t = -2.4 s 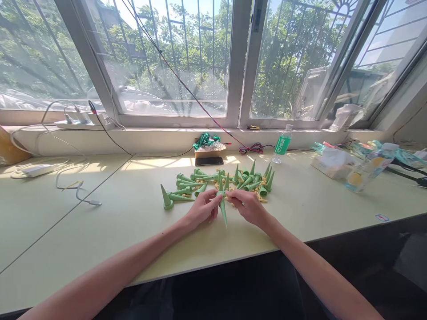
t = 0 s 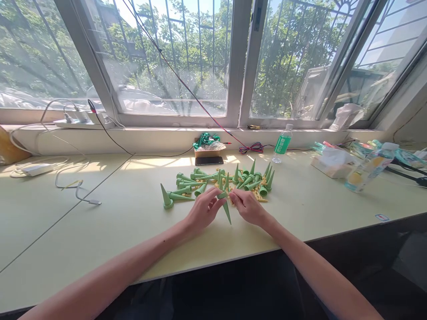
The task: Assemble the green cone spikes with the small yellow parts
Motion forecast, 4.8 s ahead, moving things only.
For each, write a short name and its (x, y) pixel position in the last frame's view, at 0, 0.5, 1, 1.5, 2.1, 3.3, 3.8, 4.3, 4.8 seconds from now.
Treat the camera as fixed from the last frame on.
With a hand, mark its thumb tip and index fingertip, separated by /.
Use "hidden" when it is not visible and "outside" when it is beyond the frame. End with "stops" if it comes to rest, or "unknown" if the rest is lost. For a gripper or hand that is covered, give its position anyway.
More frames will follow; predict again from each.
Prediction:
left hand: (225, 198)/(223, 202) (225, 193)/(223, 201) (227, 199)/(223, 200) (227, 200)/(225, 199) (223, 191)/(222, 198) (226, 196)/(223, 197) (229, 198)/(228, 198) (229, 199)/(233, 195) (228, 198)/(235, 196)
right hand: (230, 194)/(237, 205) (228, 198)/(232, 204) (229, 197)/(239, 206) (230, 192)/(241, 205) (229, 197)/(226, 196) (229, 194)/(235, 207) (227, 198)/(234, 212) (225, 202)/(232, 210) (227, 206)/(224, 206)

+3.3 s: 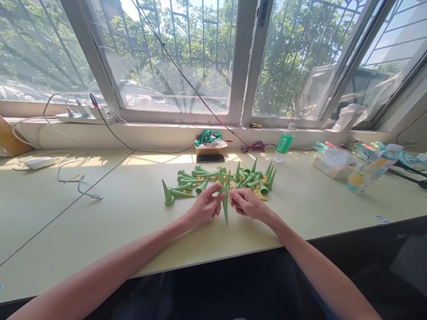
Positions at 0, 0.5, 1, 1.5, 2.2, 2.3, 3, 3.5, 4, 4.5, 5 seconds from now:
green cone spike: (225, 205) (225, 207) (223, 209) (221, 209) (219, 211) (219, 211) (222, 206) (221, 211) stops
small yellow plastic part: (230, 194) (229, 196) hidden hidden hidden hidden hidden (225, 202) stops
left hand: (227, 194)/(224, 195) (230, 195)/(229, 195) (230, 197)/(234, 193) (229, 195)/(236, 194) (229, 197)/(237, 196) (229, 197)/(237, 196) (228, 195)/(226, 195) (222, 198)/(220, 196) (225, 200)/(224, 207) (229, 211)/(222, 219) (228, 212)/(220, 220)
right hand: (230, 191)/(235, 205) (228, 196)/(234, 210) (226, 199)/(233, 208) (228, 203)/(225, 204) (227, 203)/(229, 207) (227, 204)/(229, 208) (238, 188)/(238, 189) (261, 177)/(260, 180) (256, 186)/(256, 188) (255, 191)/(255, 191) (255, 190)/(255, 190)

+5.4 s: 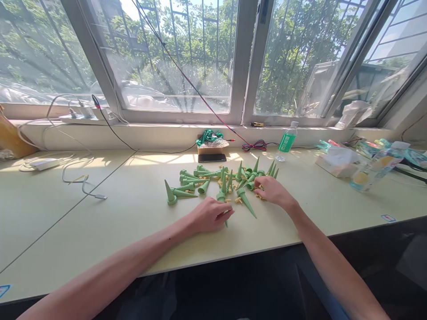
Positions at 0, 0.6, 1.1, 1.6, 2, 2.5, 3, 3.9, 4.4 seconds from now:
green cone spike: (224, 211) (224, 211) (224, 211) (224, 212) (220, 210) (220, 210) (226, 203) (227, 201) (224, 195)
small yellow plastic part: hidden (254, 194) (254, 195) (253, 193) (246, 186) (235, 189) (234, 187) (231, 192) (231, 192)
left hand: (231, 212)/(222, 220) (232, 212)/(222, 220) (230, 208)/(223, 216) (223, 195)/(220, 204) (223, 197)/(221, 195) (225, 197)/(224, 196) (224, 190)/(220, 192) (224, 194)/(222, 189) (227, 198)/(224, 186)
right hand: (257, 190)/(257, 190) (255, 191)/(257, 190) (253, 193)/(256, 192) (254, 191)/(258, 194) (247, 184)/(253, 188) (235, 191)/(236, 192) (238, 187)/(234, 189) (234, 193)/(232, 191) (234, 194)/(232, 193)

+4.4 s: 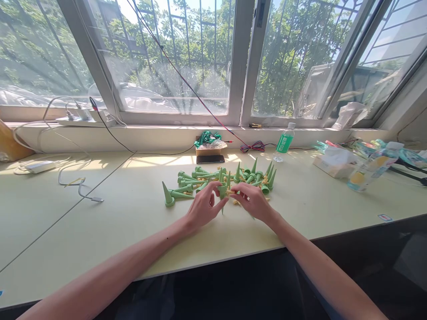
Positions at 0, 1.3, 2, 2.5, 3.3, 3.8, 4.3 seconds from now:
right hand: (232, 195)/(230, 194) (231, 196)/(241, 206) (232, 195)/(235, 203) (233, 195)/(235, 202) (231, 197)/(231, 195) stops

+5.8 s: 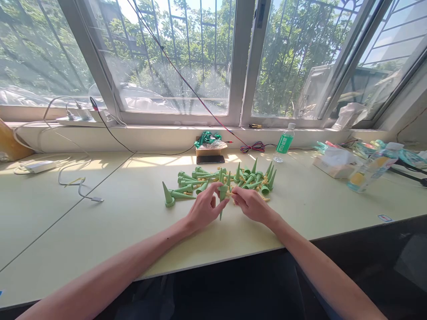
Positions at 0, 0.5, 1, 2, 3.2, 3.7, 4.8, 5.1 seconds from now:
green cone spike: (222, 198) (222, 198) (222, 198) (223, 199) (222, 201) (221, 213) stops
small yellow plastic part: (230, 195) (229, 194) (229, 194) (233, 193) (234, 190) (249, 177) hidden hidden
left hand: (226, 200)/(224, 187) (226, 200)/(224, 187) (226, 200)/(224, 187) (227, 203)/(226, 190) (226, 199)/(223, 190) (223, 197)/(219, 200) stops
right hand: (235, 196)/(235, 201) (234, 196)/(233, 199) (234, 196)/(233, 198) (236, 194)/(240, 202) (237, 191)/(242, 200) (250, 178)/(253, 186) (260, 194)/(256, 195) (260, 194)/(255, 195)

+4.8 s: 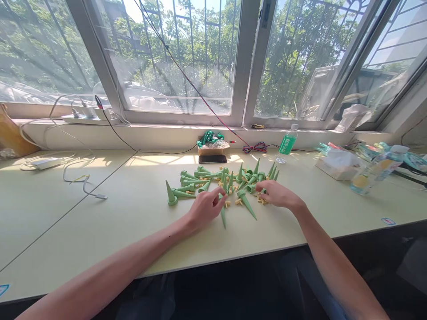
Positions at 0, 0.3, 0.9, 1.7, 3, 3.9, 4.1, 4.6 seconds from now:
green cone spike: (223, 212) (223, 213) (223, 213) (219, 207) stops
right hand: (262, 194)/(258, 196) (262, 194)/(257, 195) (260, 195)/(257, 194) (268, 189)/(263, 189) (267, 195)/(261, 188) (266, 196)/(262, 189) (266, 197)/(261, 189) (267, 194)/(258, 192)

